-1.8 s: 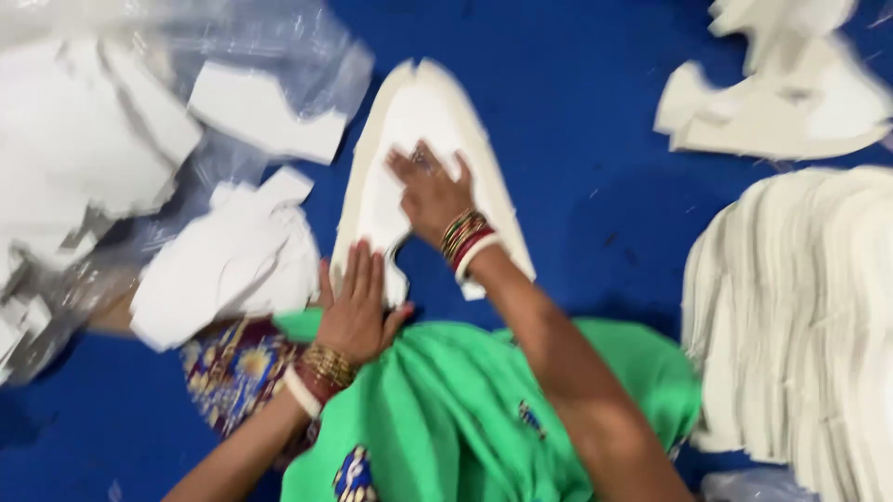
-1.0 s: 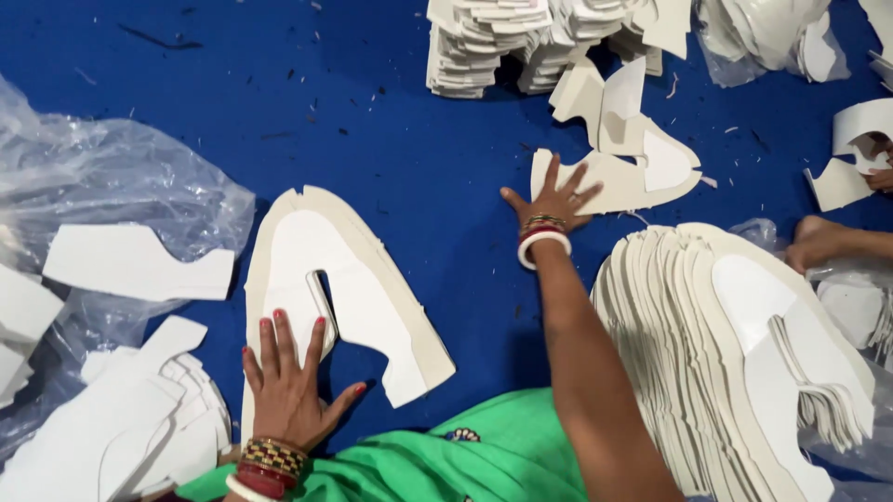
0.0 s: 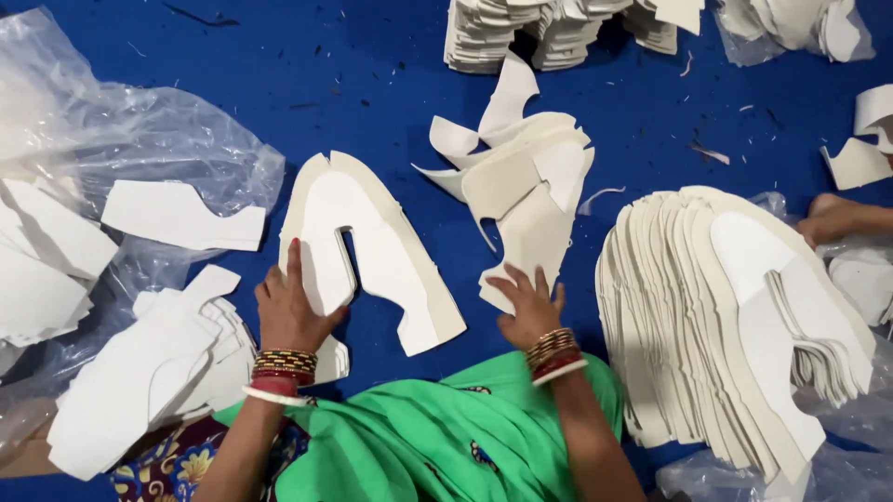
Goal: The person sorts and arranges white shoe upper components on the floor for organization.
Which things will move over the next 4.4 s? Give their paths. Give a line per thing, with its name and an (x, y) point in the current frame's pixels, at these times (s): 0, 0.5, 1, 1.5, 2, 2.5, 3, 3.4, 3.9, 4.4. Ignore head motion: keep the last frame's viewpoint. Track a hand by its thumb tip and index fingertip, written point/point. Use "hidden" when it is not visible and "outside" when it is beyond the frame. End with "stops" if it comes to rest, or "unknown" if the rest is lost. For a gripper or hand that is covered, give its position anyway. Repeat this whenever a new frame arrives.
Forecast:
cream shoe upper with white toe patch: (533, 195) (545, 208) (580, 200) (355, 225) (321, 233) (264, 210) stops
white curved side lining piece: (181, 216) (181, 216) (181, 216) (181, 216) (181, 216) (181, 216) (181, 216) (123, 245) (109, 227) (164, 158)
left hand: (345, 315)/(289, 240) (352, 315)/(269, 242) (375, 283)/(326, 227) (146, 274)/(262, 251) (282, 310)/(259, 261) (299, 333)/(283, 291) (298, 351)/(276, 311) (244, 296)/(218, 270) (257, 295)/(215, 270) (251, 287)/(215, 263)
right hand: (507, 316)/(491, 274) (534, 244)/(567, 236) (598, 227)/(613, 204) (436, 238)/(445, 205) (395, 252)/(405, 225) (310, 251)/(300, 206) (308, 246)/(299, 202) (239, 263)/(215, 236) (191, 196)/(179, 185) (307, 156)/(296, 139)

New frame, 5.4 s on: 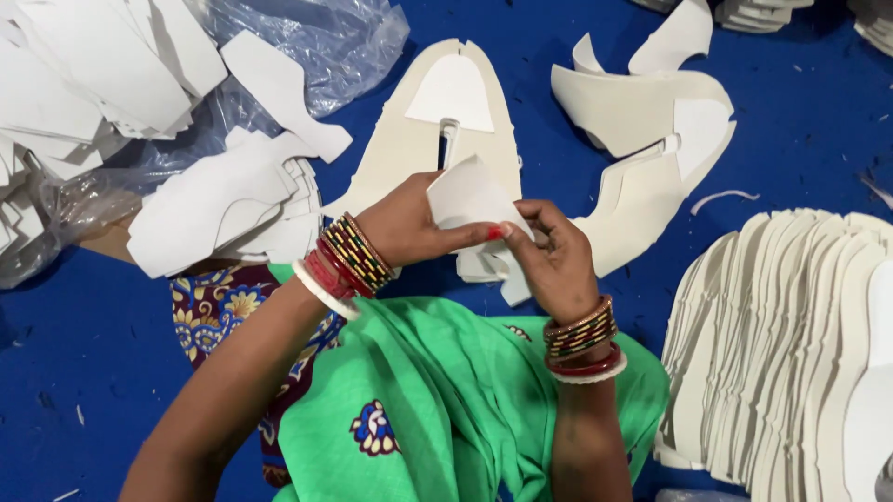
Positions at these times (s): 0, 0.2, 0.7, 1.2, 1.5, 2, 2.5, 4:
white curved side lining piece: (477, 209) (521, 131) (467, 177) (463, 173) (462, 174) (463, 175) (462, 176) (454, 173)
left hand: (484, 229)/(484, 200) (439, 124)/(451, 107) (425, 135)/(450, 123) (418, 136)/(449, 115) (415, 138)/(450, 120) (418, 139)/(452, 122) (444, 183)/(448, 123) (439, 182)/(437, 115)
right hand: (502, 233)/(515, 208) (526, 176)/(525, 166) (488, 201)/(496, 197) (480, 197)/(490, 190) (480, 195)/(490, 189) (477, 197)/(490, 190) (474, 196)/(489, 188) (461, 217)/(469, 233)

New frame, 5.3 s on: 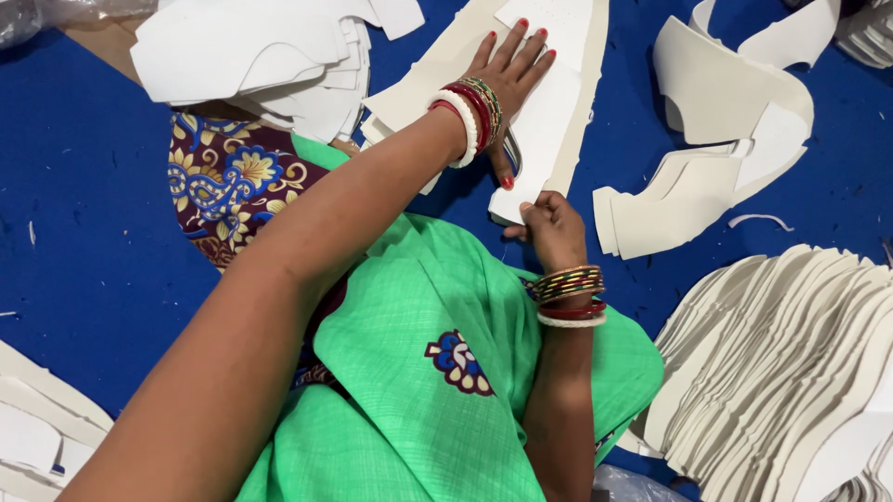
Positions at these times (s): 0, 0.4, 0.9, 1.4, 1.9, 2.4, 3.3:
left hand: (498, 184)/(549, 50) (492, 172)/(550, 51) (487, 167)/(553, 50) (498, 171)/(551, 55) (502, 180)/(550, 53) (504, 192)/(551, 53) (540, 139)/(557, 43)
right hand: (527, 203)/(527, 202) (521, 204)/(527, 201) (510, 202)/(524, 200) (506, 202)/(529, 208) (524, 178)/(563, 200) (548, 168)/(577, 194) (490, 188)/(545, 142)

